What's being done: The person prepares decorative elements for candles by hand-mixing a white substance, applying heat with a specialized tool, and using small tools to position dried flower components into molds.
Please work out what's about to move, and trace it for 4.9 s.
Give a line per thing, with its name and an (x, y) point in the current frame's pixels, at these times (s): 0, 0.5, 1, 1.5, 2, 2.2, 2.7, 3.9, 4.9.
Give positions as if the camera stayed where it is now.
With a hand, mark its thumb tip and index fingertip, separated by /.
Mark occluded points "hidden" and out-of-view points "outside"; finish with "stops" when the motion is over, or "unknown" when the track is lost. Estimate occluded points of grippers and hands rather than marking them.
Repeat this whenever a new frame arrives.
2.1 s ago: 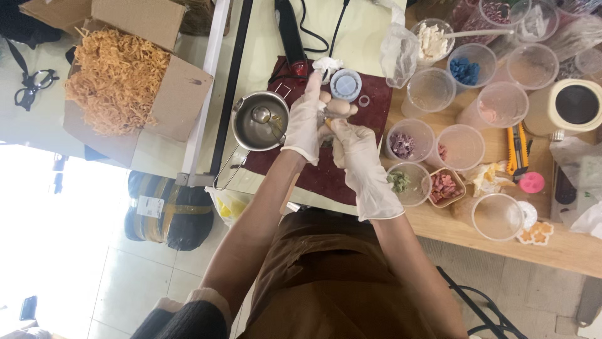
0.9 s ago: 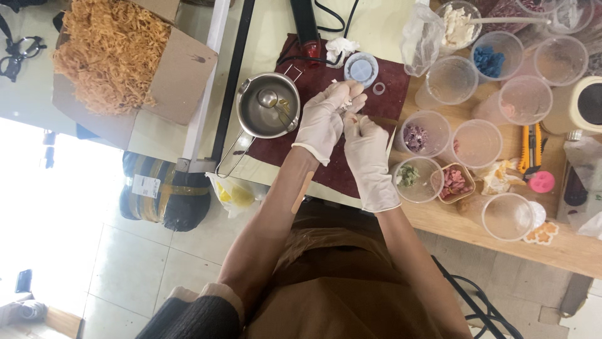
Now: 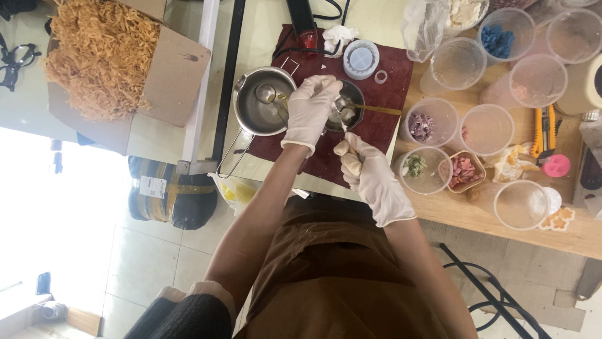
wooden-handled metal pick: (344, 129) (353, 129) (355, 132) (349, 143) (382, 160) (393, 165) (382, 153) (314, 50) (372, 66)
white wax chunk: (334, 102) (336, 105) hidden hidden hidden hidden (315, 112) hidden (311, 96)
left hand: (337, 86)/(336, 81) (330, 92)/(334, 88) (337, 101)/(334, 97) (348, 111)/(337, 119) (343, 106)/(345, 111) (342, 104)/(341, 108) (313, 94)/(324, 103) (344, 100)/(334, 96) (302, 89)/(325, 80)
right hand: (355, 135)/(344, 153) (358, 134)/(363, 140) (358, 120)/(344, 133) (351, 128)/(341, 143) (394, 154)/(389, 158) (373, 167)/(384, 167) (369, 160)/(373, 154) (320, 64)/(325, 49) (353, 80)/(358, 73)

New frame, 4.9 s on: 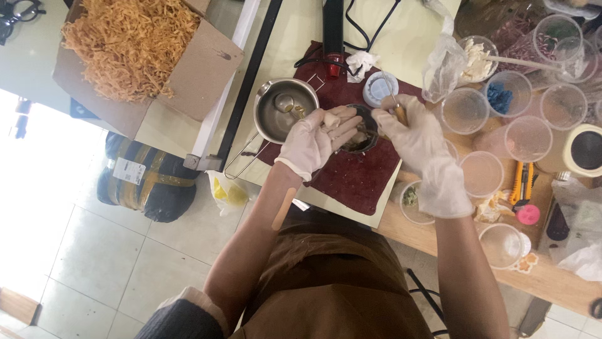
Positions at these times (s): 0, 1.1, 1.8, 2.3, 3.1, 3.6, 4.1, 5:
wooden-handled metal pick: (397, 106) (368, 146) (360, 133) (356, 135) hidden hidden hidden (361, 144)
white wax chunk: (331, 121) (356, 131) (352, 118) stops
left hand: (325, 112)/(346, 108) (357, 110)/(351, 120) (351, 97)/(350, 109) (353, 103)/(350, 114) (358, 105)/(351, 118) (356, 104)/(363, 119) (360, 103)/(360, 114) (354, 104)/(355, 113)
right hand: (379, 115)/(382, 109) (369, 147)/(372, 136) (359, 138)/(366, 130) (359, 141)/(349, 144) (362, 139)/(363, 132) (366, 136)/(365, 128) (362, 139)/(358, 143) (367, 148)/(362, 152)

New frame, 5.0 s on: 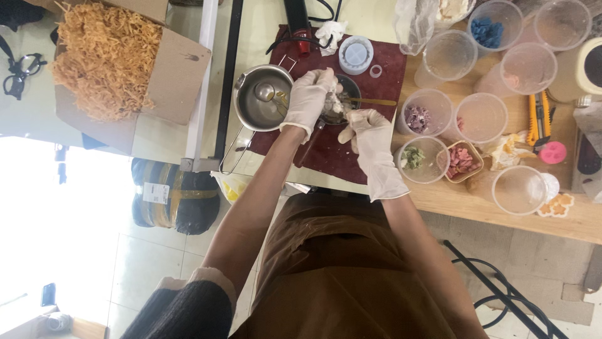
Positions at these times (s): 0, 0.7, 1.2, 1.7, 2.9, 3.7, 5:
wooden-handled metal pick: (346, 111) (359, 117) (362, 110) (351, 110) (360, 107) (356, 112) (363, 115)
white wax chunk: (336, 88) (332, 84) (331, 87) (343, 109) (322, 94) (332, 99) (329, 97)
left hand: (330, 71)/(334, 81) (329, 73)/(334, 80) (318, 74)/(323, 77) (333, 99)/(343, 103) (320, 75)/(319, 95) (336, 103)/(341, 93) (322, 100)/(336, 87)
right hand: (353, 114)/(349, 119) (368, 128)/(363, 117) (372, 114)/(367, 111) (357, 108)/(349, 109) (356, 112)/(366, 103) (353, 117)/(355, 109) (367, 119)/(364, 114)

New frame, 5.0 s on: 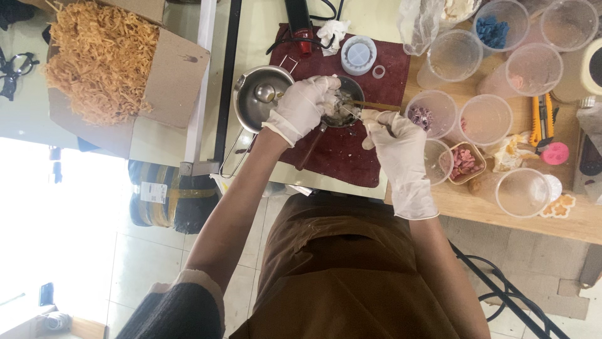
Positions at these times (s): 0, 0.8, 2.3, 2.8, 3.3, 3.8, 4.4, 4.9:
wooden-handled metal pick: (365, 117) (364, 112) (372, 113) (357, 100) (367, 111) (359, 106) (362, 107) (350, 109)
left hand: (322, 101)/(336, 87) (324, 105)/(346, 85) (334, 111)/(346, 95) (335, 110)/(345, 94) (323, 79)/(332, 79) (327, 84)/(329, 88) (336, 77)/(336, 78) (335, 78)/(335, 79)
right hand: (369, 121)/(365, 116) (367, 112)/(362, 112) (374, 109)/(375, 108) (350, 98)/(350, 92) (375, 115)/(376, 106) (350, 109)/(351, 95) (351, 103)/(354, 91) (360, 104)/(353, 117)

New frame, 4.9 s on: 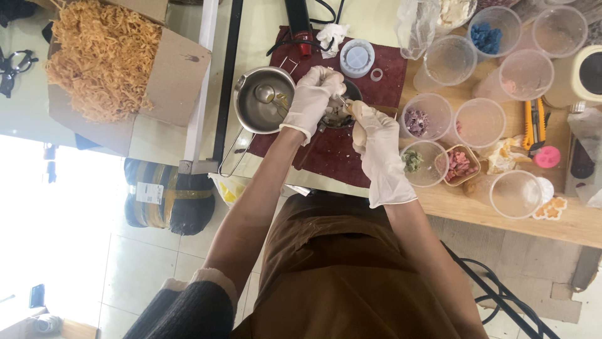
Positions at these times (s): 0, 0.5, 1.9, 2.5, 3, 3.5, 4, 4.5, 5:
wooden-handled metal pick: (353, 110) (362, 129) (366, 133) (367, 135) (397, 124) (381, 120) (364, 125) stops
white wax chunk: (337, 89) (325, 94) (335, 102) (333, 105) (334, 90) (317, 95) hidden hidden hidden
small saucepan with wooden handle: (338, 104) (338, 104) (338, 104) (338, 104) (338, 104) (338, 104) (338, 104) (340, 91) (340, 93)
left hand: (338, 80)/(338, 81) (325, 80)/(324, 82) (334, 92)/(333, 105) (309, 77)/(337, 97) (335, 89)/(342, 78) (314, 77)/(321, 77) (325, 156)/(305, 132) (322, 131)/(308, 129) (324, 140)/(310, 131)
right hand: (362, 106)/(355, 119) (357, 125)/(360, 121) (388, 137)/(377, 132) (362, 130)/(363, 127) (404, 135)/(406, 126) (383, 126)/(388, 105) (351, 159)/(355, 157) (369, 135)/(366, 137) (363, 151)/(360, 148)

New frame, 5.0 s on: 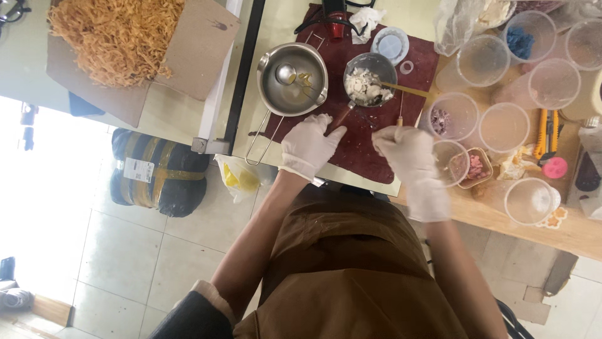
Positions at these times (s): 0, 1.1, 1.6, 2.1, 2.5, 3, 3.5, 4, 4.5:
left hand: (344, 128)/(327, 119) (341, 128)/(325, 118) (336, 123)/(321, 113) (324, 117)/(318, 120) (329, 118)/(334, 106) (357, 84)/(352, 74) (359, 61)/(361, 69) (340, 39)/(366, 46) (370, 94)/(377, 66)
right hand: (379, 144)/(376, 141) (373, 127)/(372, 124) (387, 128)/(382, 125) (354, 127)/(353, 121) (355, 121)/(358, 117) (390, 88)/(363, 53) (386, 103)/(377, 82) (391, 83)/(393, 77) (385, 107)/(388, 98)

